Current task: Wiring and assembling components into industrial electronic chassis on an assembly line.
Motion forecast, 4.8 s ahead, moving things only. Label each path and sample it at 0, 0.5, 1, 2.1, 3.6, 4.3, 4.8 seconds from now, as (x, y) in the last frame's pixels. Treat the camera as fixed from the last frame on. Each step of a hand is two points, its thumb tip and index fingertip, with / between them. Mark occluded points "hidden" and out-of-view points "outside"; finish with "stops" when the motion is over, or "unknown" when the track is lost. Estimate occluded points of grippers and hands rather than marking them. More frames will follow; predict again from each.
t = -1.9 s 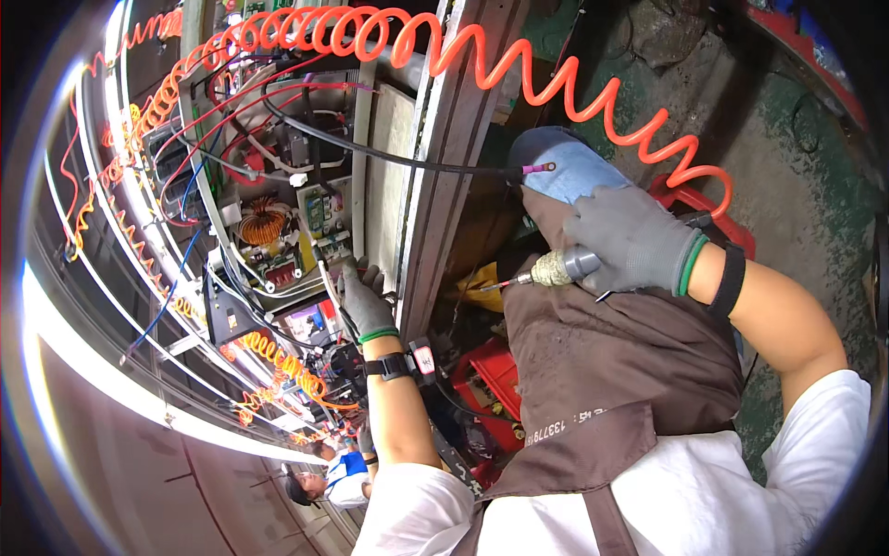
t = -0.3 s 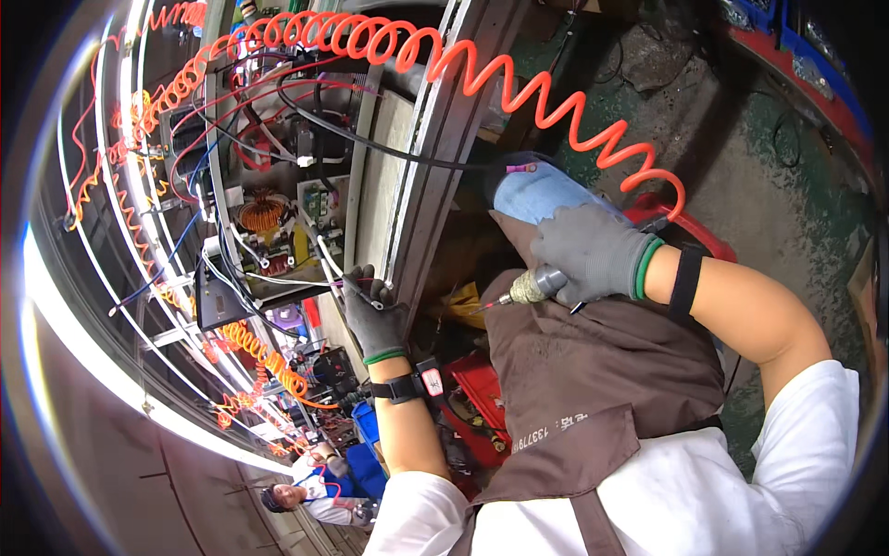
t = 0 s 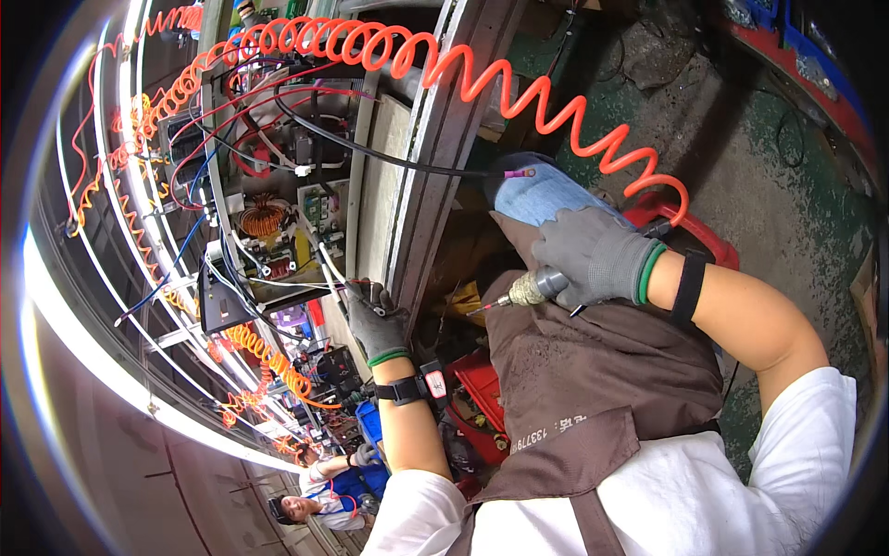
pneumatic screwdriver with orange coiled hose: (545, 285) (520, 297) (382, 100) hidden hidden hidden hidden
thick black cable with ring terminal: (378, 156) (378, 156) (378, 156) (378, 156) (373, 162) (366, 145) (350, 139)
white and red wire harness with pink sleeve: hidden (284, 283) (284, 283) (284, 283) (284, 283) (284, 283) (296, 255)
left hand: (351, 283)/(359, 283) (367, 306)/(369, 300) (361, 235)/(359, 222) (359, 204)/(367, 191) (416, 206)/(426, 205) (296, 249)/(286, 246) (294, 234)/(311, 238)
right hand: (567, 289)/(563, 264) (586, 293)/(571, 254) (541, 122)/(530, 58) outside (356, 134)/(369, 125) (375, 152)/(385, 143) (373, 163)/(383, 145)

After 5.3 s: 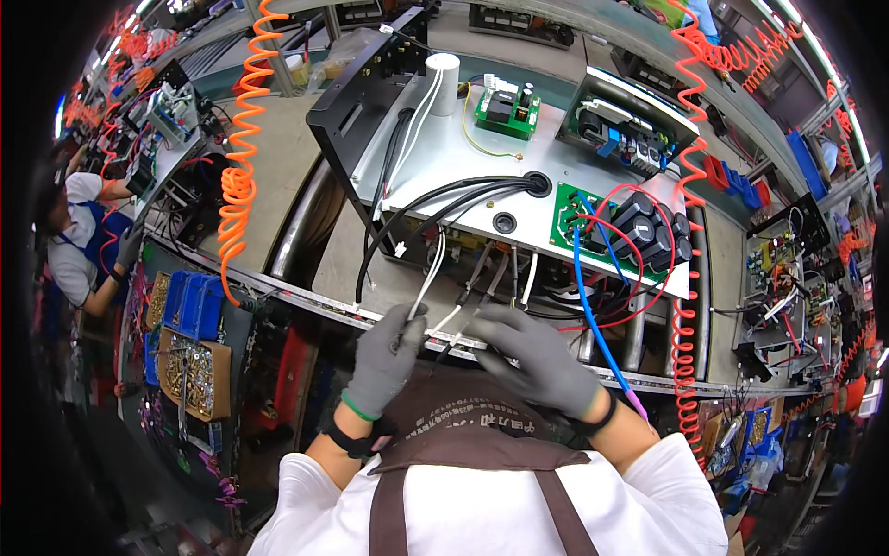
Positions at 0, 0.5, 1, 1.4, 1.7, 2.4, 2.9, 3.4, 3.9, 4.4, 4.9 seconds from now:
white and red wire harness with pink sleeve: (424, 289) (397, 370) (398, 323) (381, 330) (402, 295) (382, 383) (394, 356) (416, 351) (435, 342) (448, 316) (478, 283)
left hand: (420, 321)/(419, 307) (389, 411)/(383, 381) (340, 403)/(360, 380) (356, 375)/(379, 398) (112, 320)/(130, 357) (250, 256)/(272, 265) (305, 239)/(367, 223) (327, 253)/(403, 224) (332, 231)/(393, 208) (413, 255)/(430, 249) (478, 247)/(484, 229)
right hand: (487, 350)/(475, 328) (437, 334)/(415, 316) (444, 316)/(428, 295) (420, 330)/(398, 314) (466, 303)/(448, 275) (409, 367)/(388, 308) (408, 324)/(397, 316) (426, 316)/(419, 318) (439, 327)/(435, 324) (481, 272)/(473, 273) (494, 246)/(480, 258)

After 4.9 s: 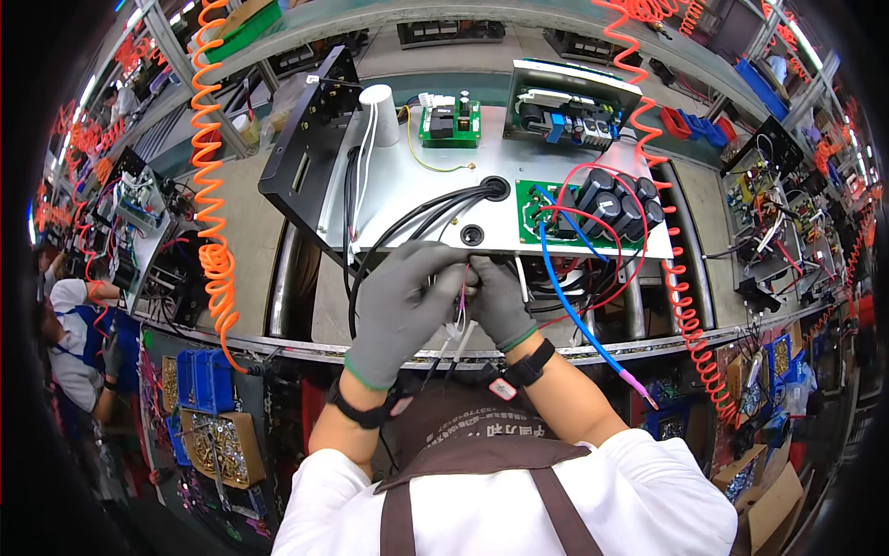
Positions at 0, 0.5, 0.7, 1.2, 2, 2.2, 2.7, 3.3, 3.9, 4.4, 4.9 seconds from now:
white and red wire harness with pink sleeve: (461, 299) (465, 292) (468, 288) (482, 288) (389, 235) (380, 284) (421, 285) (424, 307) (390, 195) (384, 164) (350, 170)
thin black wire with white connector: hidden hidden hidden hidden (446, 304) (464, 333) (538, 389) (484, 329) (420, 277) (430, 285) (491, 300)
left hand: (449, 268)/(452, 249) (465, 243)/(470, 223) (469, 242)/(471, 224) (471, 236)/(467, 223) (322, 248)/(290, 229) (322, 282)/(291, 265) (439, 307)/(432, 282) (425, 322)/(444, 280) (356, 202)/(364, 186) (331, 163)/(335, 144) (375, 171)/(331, 125)
right hand: (470, 259)/(460, 273) (478, 257)/(478, 262) (477, 257)/(476, 264) (476, 279)/(469, 271) (430, 312)/(428, 293) (460, 355)/(458, 333) (536, 450)/(510, 423) (468, 334)/(442, 314) (431, 268)/(425, 267) (435, 279)/(425, 284) (476, 293)/(462, 275)

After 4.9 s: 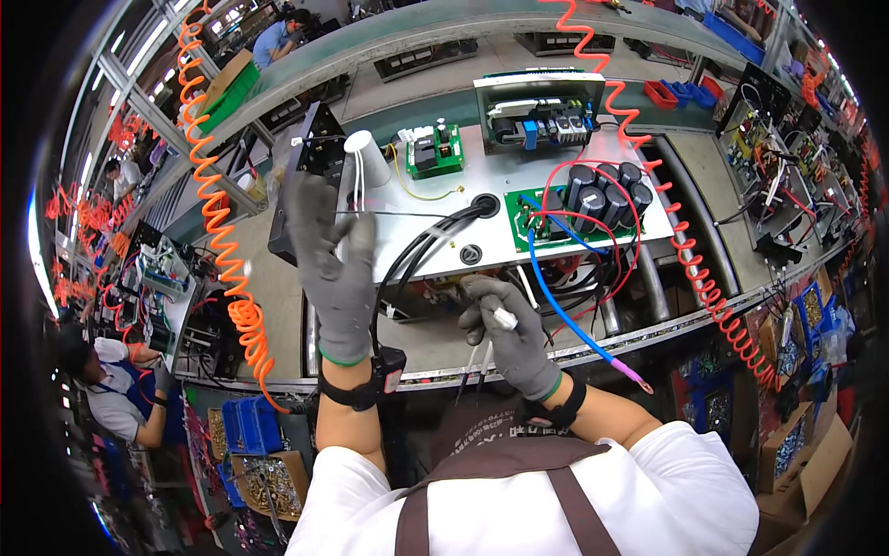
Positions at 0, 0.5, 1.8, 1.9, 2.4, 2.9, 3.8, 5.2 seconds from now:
white and red wire harness with pink sleeve: (347, 215) (354, 234) (354, 234) (354, 234) (354, 234) (354, 234) (354, 234) hidden
thin black wire with white connector: (497, 311) (492, 310) (477, 267) (474, 266) (476, 266) (474, 264) (468, 260) hidden
left hand: (362, 216)/(315, 184) (464, 259)/(463, 238) (469, 263)/(471, 241) (468, 264)/(470, 242) (470, 267)/(471, 240) (471, 267)/(474, 243) (465, 263)/(466, 243) (536, 403)/(533, 382)
right hand: (482, 307)/(466, 293) (491, 322)/(475, 298) (479, 269)/(465, 257) (481, 269)/(468, 252) (476, 274)/(469, 261) (478, 271)/(467, 254) (469, 269)/(456, 257) (548, 421)/(547, 418)

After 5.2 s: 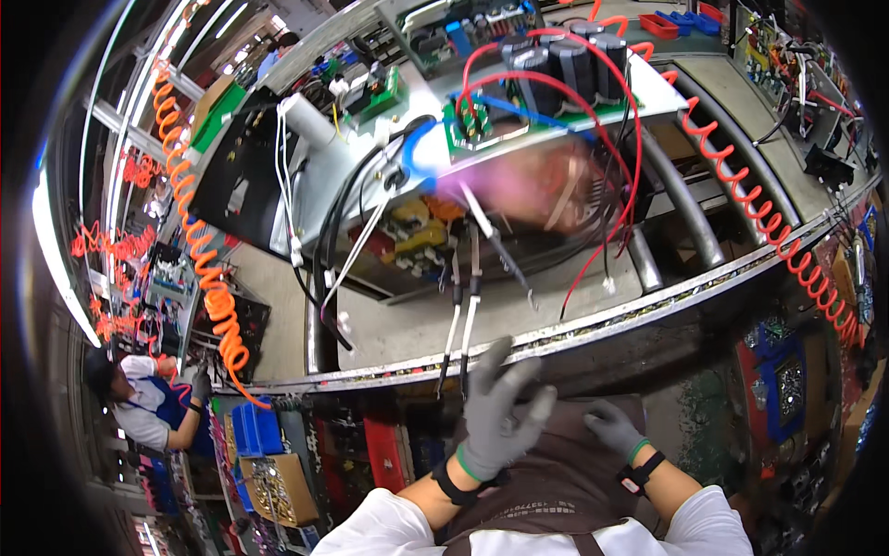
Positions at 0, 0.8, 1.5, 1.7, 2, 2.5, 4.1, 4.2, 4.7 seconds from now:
left hand: (539, 392)/(526, 360) (522, 490)/(525, 472) (552, 499)/(557, 480) (565, 507)/(570, 489) (585, 514)/(588, 494) (595, 491)/(594, 466) (314, 285)/(301, 286) (310, 277)/(297, 279) (299, 256)/(293, 259)
right hand: (583, 419)/(583, 415) (599, 435)/(596, 435) (581, 434)/(574, 431) (576, 439)/(568, 435) (574, 448)/(564, 443) (584, 447)/(574, 448) (667, 53)/(646, 52) (659, 53)/(638, 54) (627, 49)/(616, 50)

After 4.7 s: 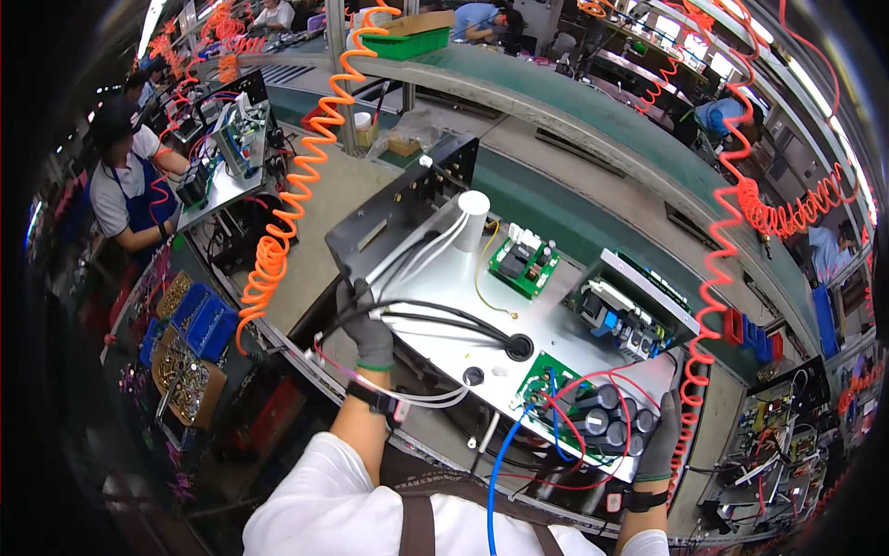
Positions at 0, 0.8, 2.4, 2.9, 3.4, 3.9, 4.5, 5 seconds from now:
pneumatic screwdriver with orange coiled hose: hidden hidden outside outside outside outside (652, 515) (636, 500)
metal electronic chassis with circuit boards: (507, 334) (496, 321) (550, 352) stops
left hand: (362, 283)/(353, 273) (349, 261)/(353, 252) (508, 259)/(510, 237) (378, 363)/(370, 333) (554, 484)/(545, 457) (635, 523)/(648, 507) (597, 523)/(603, 510) (590, 524)/(589, 509)
right hand: (670, 395)/(669, 378) (663, 372)/(670, 349) (617, 468)/(617, 460) outside outside (759, 550)/(761, 551) (669, 512)/(672, 495) (696, 463)/(702, 457)

